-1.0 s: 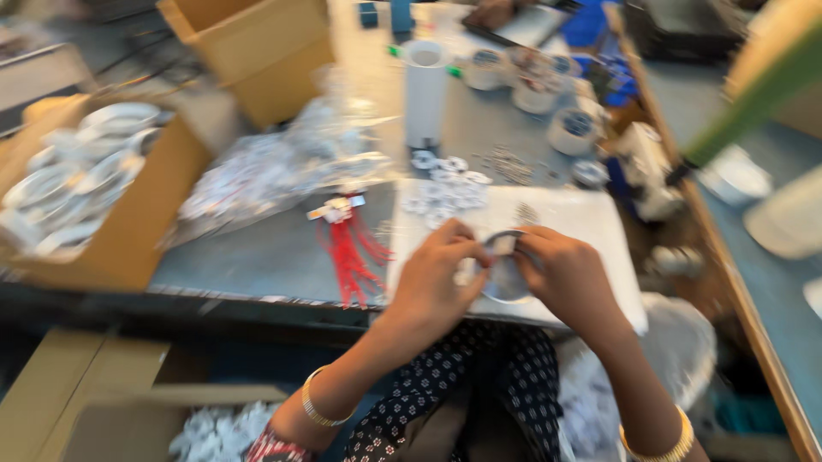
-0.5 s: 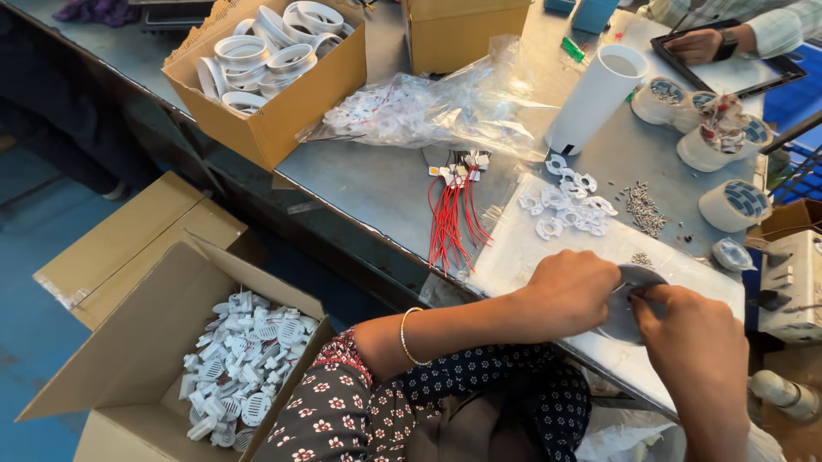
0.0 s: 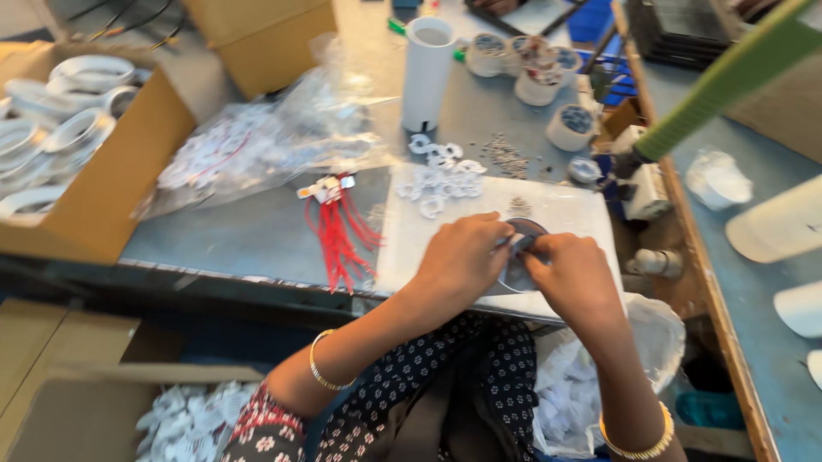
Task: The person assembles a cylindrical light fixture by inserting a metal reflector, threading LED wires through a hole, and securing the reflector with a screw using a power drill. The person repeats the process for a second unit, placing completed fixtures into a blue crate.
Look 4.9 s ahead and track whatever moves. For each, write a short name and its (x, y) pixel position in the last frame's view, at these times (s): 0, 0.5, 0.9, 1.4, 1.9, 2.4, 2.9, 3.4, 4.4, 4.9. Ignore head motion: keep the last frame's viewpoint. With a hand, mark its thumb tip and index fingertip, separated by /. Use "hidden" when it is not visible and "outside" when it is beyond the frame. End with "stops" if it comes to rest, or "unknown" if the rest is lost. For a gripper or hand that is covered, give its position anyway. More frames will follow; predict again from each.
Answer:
white cylindrical fixture housing: (516, 261) (491, 255) (486, 252) (485, 250) (485, 253) (486, 251) (482, 249) (485, 254) (495, 257) (495, 256)
LED chip with black wire: (518, 241) (507, 231) (505, 221) (498, 210) (506, 201) (506, 203) (499, 202) (492, 211) (504, 213) (506, 215)
left hand: (508, 246)/(505, 242) (495, 233)/(493, 221) (490, 233)/(493, 220) (485, 205)/(483, 215) (496, 206)/(489, 199) (490, 209)/(495, 199) (481, 205)/(486, 196) (484, 217)/(487, 212) (496, 222)/(501, 223) (499, 223)/(504, 222)
right hand: (527, 255)/(529, 250) (518, 235)/(517, 222) (518, 228)/(519, 216) (513, 215)/(507, 202) (517, 203)/(511, 191) (517, 213)/(518, 205) (514, 221)/(516, 189) (470, 287)/(506, 217) (590, 163)/(589, 161) (598, 160)/(599, 158)

